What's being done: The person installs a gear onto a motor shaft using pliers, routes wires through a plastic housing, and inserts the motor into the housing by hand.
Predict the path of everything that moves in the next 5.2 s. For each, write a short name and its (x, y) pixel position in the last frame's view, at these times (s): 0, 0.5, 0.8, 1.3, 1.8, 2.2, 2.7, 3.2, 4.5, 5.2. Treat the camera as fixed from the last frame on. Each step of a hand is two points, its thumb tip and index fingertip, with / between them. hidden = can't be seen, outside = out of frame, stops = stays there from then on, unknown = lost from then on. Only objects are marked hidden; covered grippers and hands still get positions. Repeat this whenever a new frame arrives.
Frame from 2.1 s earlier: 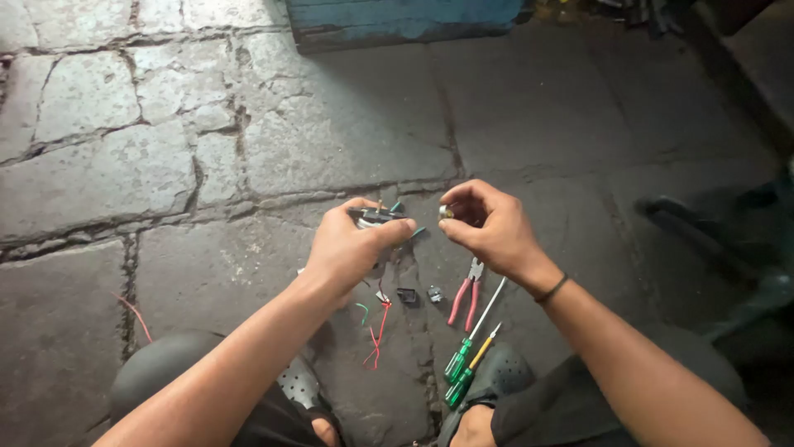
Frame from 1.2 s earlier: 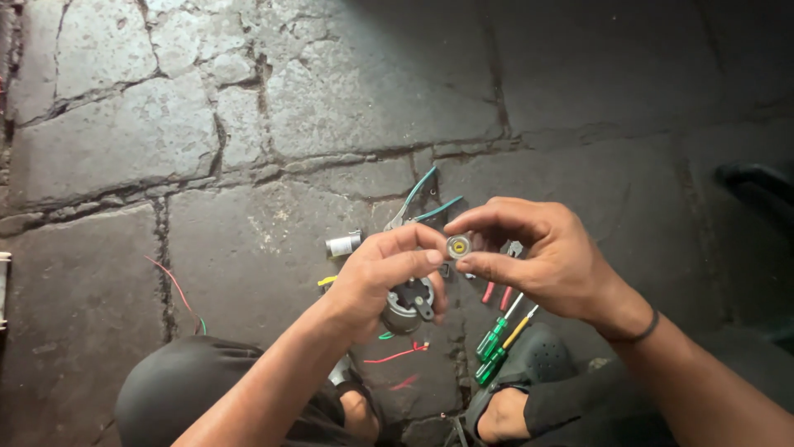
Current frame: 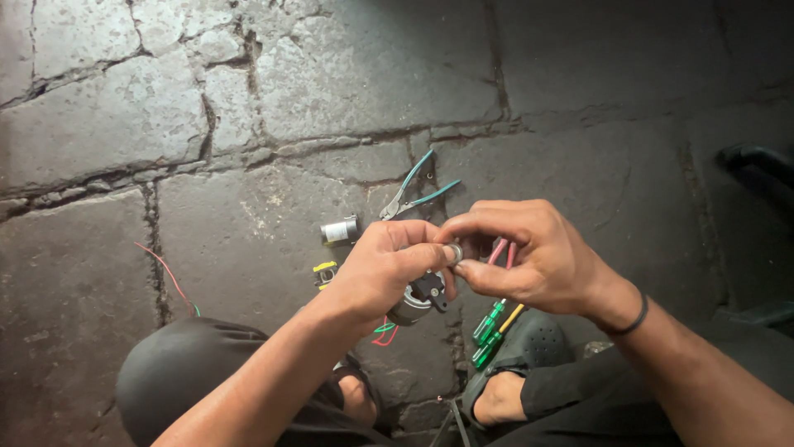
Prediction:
silver DC motor with black bracket and wires: (417, 298) (416, 299) (412, 272) (427, 292) (426, 298) (426, 297) (424, 287) (418, 288) stops
small metal bearing gear with yellow center: (454, 253) (456, 255) (469, 233) (467, 244) (465, 255) (468, 251) (474, 238) (485, 245) (474, 245) (471, 247)
left hand: (448, 255)/(456, 258) (451, 253)/(461, 257) (425, 209)/(441, 227) (464, 247)/(467, 246) (460, 256)/(463, 256) (459, 252)/(464, 253) (454, 229)/(464, 242) (447, 235)/(453, 248) (451, 235)/(461, 252) (450, 238)/(467, 251)
right hand: (466, 271)/(445, 241) (467, 271)/(450, 241) (473, 254)/(460, 219) (477, 259)/(457, 229) (478, 272)/(456, 245) (476, 270)/(458, 239) (481, 256)/(465, 226) (495, 269)/(481, 228) (477, 268)/(472, 227) (476, 271)/(471, 230)

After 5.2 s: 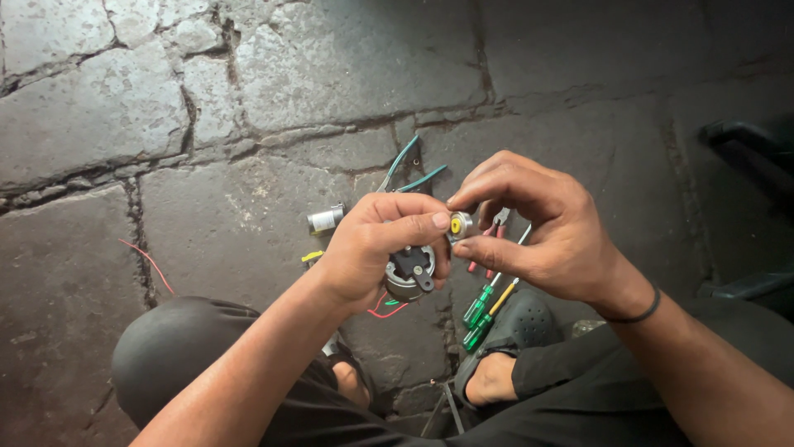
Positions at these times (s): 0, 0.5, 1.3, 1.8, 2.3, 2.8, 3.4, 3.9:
silver DC motor with black bracket and wires: (409, 273) (414, 276) (413, 281) (415, 282) (415, 284) (415, 285) (416, 287) (394, 229)
small metal bearing gear with yellow center: (458, 225) (459, 227) (456, 233) (458, 237) (458, 243) (459, 243) (461, 242) (511, 179)
left hand: (437, 217)/(454, 230) (443, 223)/(455, 233) (448, 240)/(453, 233) (451, 241)/(453, 237) (454, 248)/(457, 246) (452, 249)/(456, 247) (456, 248)/(458, 246) (377, 162)/(392, 187)
right hand: (463, 249)/(457, 208) (463, 250)/(446, 207) (466, 252)/(449, 212) (471, 255)/(452, 225) (470, 261)/(447, 235) (467, 259)/(454, 231) (471, 262)/(451, 234) (504, 192)/(506, 166)

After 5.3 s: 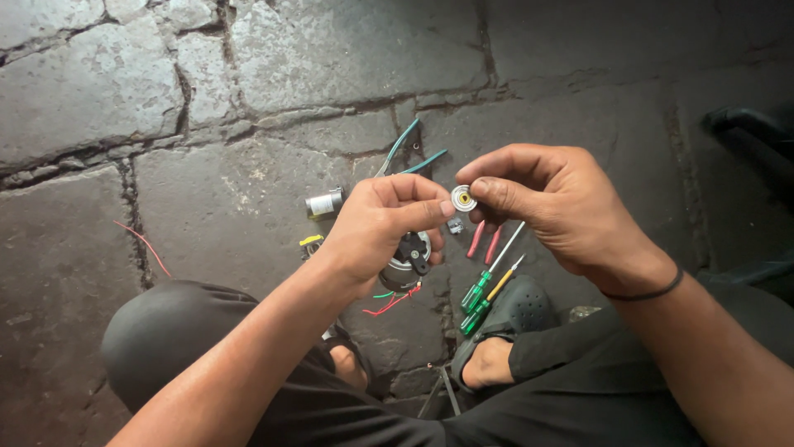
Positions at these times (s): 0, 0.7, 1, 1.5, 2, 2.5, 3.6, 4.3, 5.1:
silver DC motor with black bracket and wires: (406, 262) (405, 260) (404, 259) (404, 259) (403, 258) (403, 253) (421, 203) (430, 208) (436, 207)
small metal bearing gear with yellow center: (464, 197) (464, 196) (464, 196) (463, 197) (462, 198) (455, 198) (475, 181) (477, 171) (476, 167)
left hand: (448, 207)/(449, 210) (447, 204)/(448, 207) (446, 204)/(447, 207) (445, 203)/(446, 205) (445, 202)/(446, 205) (437, 191)/(438, 196) (436, 208)/(422, 163) (457, 219)/(448, 157) (465, 221)/(435, 178)
right hand: (481, 183)/(463, 179) (486, 183)/(464, 178) (486, 183)/(464, 176) (483, 186)/(463, 178) (483, 192)/(464, 180) (470, 213)/(448, 183) (487, 194)/(472, 164) (487, 187)/(473, 153) (485, 189)/(476, 148)

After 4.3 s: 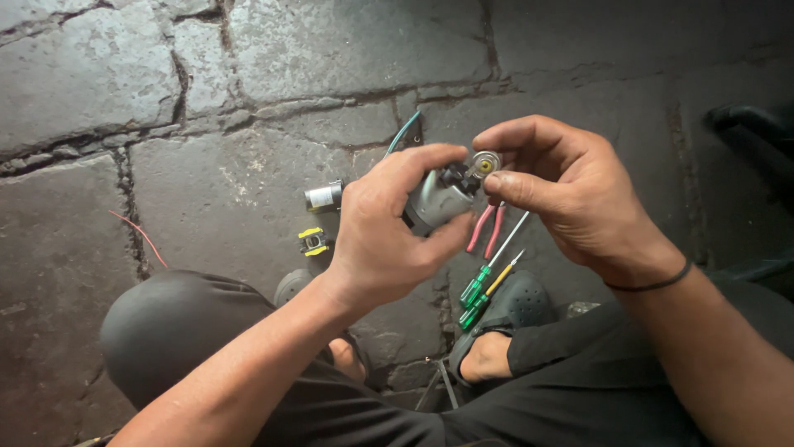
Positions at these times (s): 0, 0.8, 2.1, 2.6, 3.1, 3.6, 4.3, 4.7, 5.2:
silver DC motor with black bracket and wires: (438, 201) (444, 200) (440, 197) (440, 194) (434, 196) (449, 226) (469, 269) (469, 277) (469, 276)
small metal bearing gear with yellow center: (486, 164) (485, 160) (475, 151) (472, 150) (467, 157) (498, 208) (511, 270) (509, 277) (508, 279)
left hand: (465, 214)/(458, 149) (474, 216)/(443, 171) (466, 201)/(442, 164) (458, 190)/(441, 160) (455, 190)/(435, 165) (470, 249)/(465, 196) (496, 296)/(476, 240) (494, 300)/(472, 250) (497, 301)/(475, 250)
right hand: (497, 180)/(482, 146) (494, 183)/(486, 141) (486, 170)/(479, 142) (485, 171)/(475, 142) (480, 174)/(471, 150) (564, 120)/(516, 137) (485, 156)/(412, 218) (496, 175)/(433, 227) (493, 181)/(425, 220)

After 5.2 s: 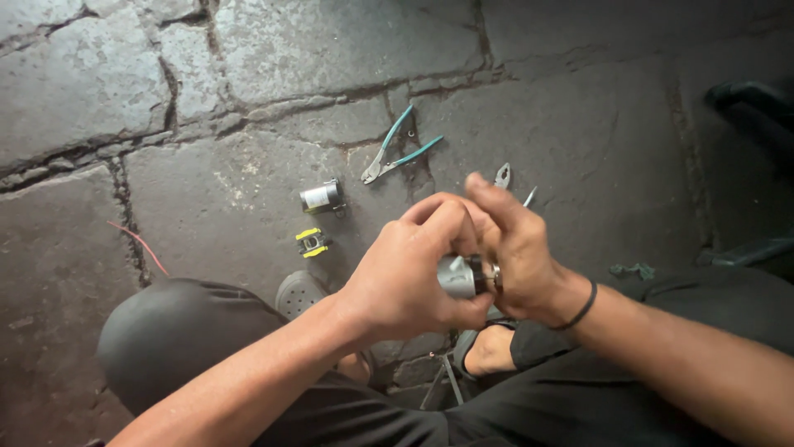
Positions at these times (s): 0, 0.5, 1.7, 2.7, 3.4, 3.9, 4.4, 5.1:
silver DC motor with black bracket and wires: (458, 276) (428, 258) (432, 200) (419, 180) (395, 162) (392, 181) stops
small metal bearing gear with yellow center: (496, 277) (484, 250) (464, 158) (450, 161) (417, 114) (413, 139) (423, 144) (420, 145)
red-handled pliers: (502, 179) (502, 179) (502, 179) (488, 188) hidden hidden hidden hidden
left hand: (486, 299)/(462, 250) (474, 313)/(461, 192) (467, 233)/(458, 210) (455, 219)/(449, 184) (423, 186)/(423, 186) (413, 208)/(419, 197) (411, 209)/(428, 198) (410, 209)/(427, 196)
right hand: (478, 179)/(413, 222) (498, 129)/(408, 191) (490, 178)/(494, 185) (483, 216)/(483, 220) (508, 118)/(512, 107) (496, 180)/(484, 141) (506, 174)/(491, 139) (521, 169)/(499, 129)

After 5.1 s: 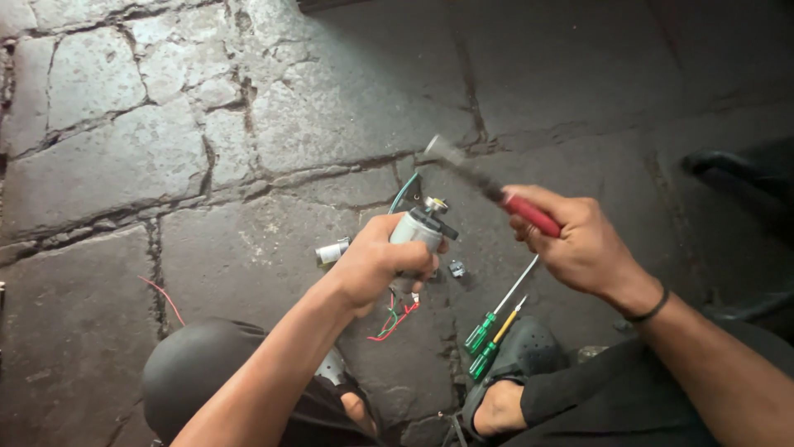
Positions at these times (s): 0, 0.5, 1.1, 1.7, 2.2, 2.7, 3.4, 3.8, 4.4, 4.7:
silver DC motor with black bracket and wires: (416, 238) (416, 239) (413, 244) (411, 247) (415, 245) (416, 248) (423, 256) (412, 239) (397, 243) (404, 250)
small metal bearing gear with yellow center: (435, 205) (436, 205) (433, 211) (429, 219) (435, 211) (438, 216) (444, 233) (427, 205) (401, 202) (410, 211)
left hand: (428, 258)/(442, 247) (428, 266)/(442, 248) (418, 273)/(439, 258) (415, 276)/(442, 260) (417, 269)/(443, 254) (419, 275)/(446, 261) (431, 289)/(438, 275) (425, 264)/(440, 246) (387, 183)/(420, 222) (401, 192)/(427, 236)
right hand: (522, 225)/(502, 191) (523, 225)/(499, 185) (521, 222)/(499, 183) (502, 228)/(489, 196) (512, 219)/(495, 192) (516, 203)/(509, 169) (509, 225)/(490, 196) (518, 218)/(513, 185) (509, 236)/(505, 196) (505, 230)/(487, 195)

